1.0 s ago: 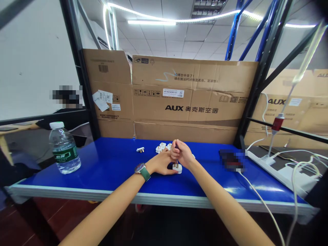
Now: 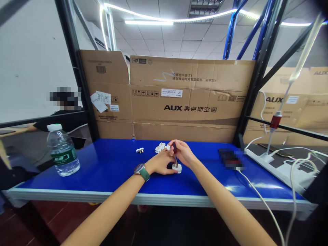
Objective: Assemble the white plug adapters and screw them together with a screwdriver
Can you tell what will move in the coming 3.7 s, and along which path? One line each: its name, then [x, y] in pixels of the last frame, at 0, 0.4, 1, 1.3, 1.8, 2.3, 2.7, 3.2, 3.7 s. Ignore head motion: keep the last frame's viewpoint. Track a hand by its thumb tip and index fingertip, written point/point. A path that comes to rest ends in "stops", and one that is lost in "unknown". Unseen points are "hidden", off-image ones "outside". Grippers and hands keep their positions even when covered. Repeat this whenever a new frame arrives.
small screwdriver: [175, 154] [182, 149] [184, 146] [184, 145] hidden hidden hidden [199, 155] [199, 155]
white plug adapter body with pins: [177, 167] [177, 167] [177, 167] [177, 167] [177, 164] [168, 145] [165, 147] [160, 145] [149, 149]
white plug adapter cover: [177, 170] [177, 170] [177, 170] [177, 170] [177, 167] [170, 144] [170, 147] [176, 144] [180, 149]
left hand: [177, 174]/[176, 166] [178, 174]/[176, 166] [175, 158]/[173, 159] [176, 157]/[175, 158] [178, 172]/[179, 164] [169, 149]/[169, 142] [169, 150]/[170, 144] [165, 146]/[164, 138] [150, 149]/[149, 149]
right hand: [175, 141]/[171, 144] [186, 133]/[185, 135] [196, 130]/[190, 138] [194, 131]/[188, 139] [180, 138]/[181, 147] [174, 149]/[170, 142] [171, 151]/[171, 144] [176, 148]/[175, 140] [179, 151]/[179, 148]

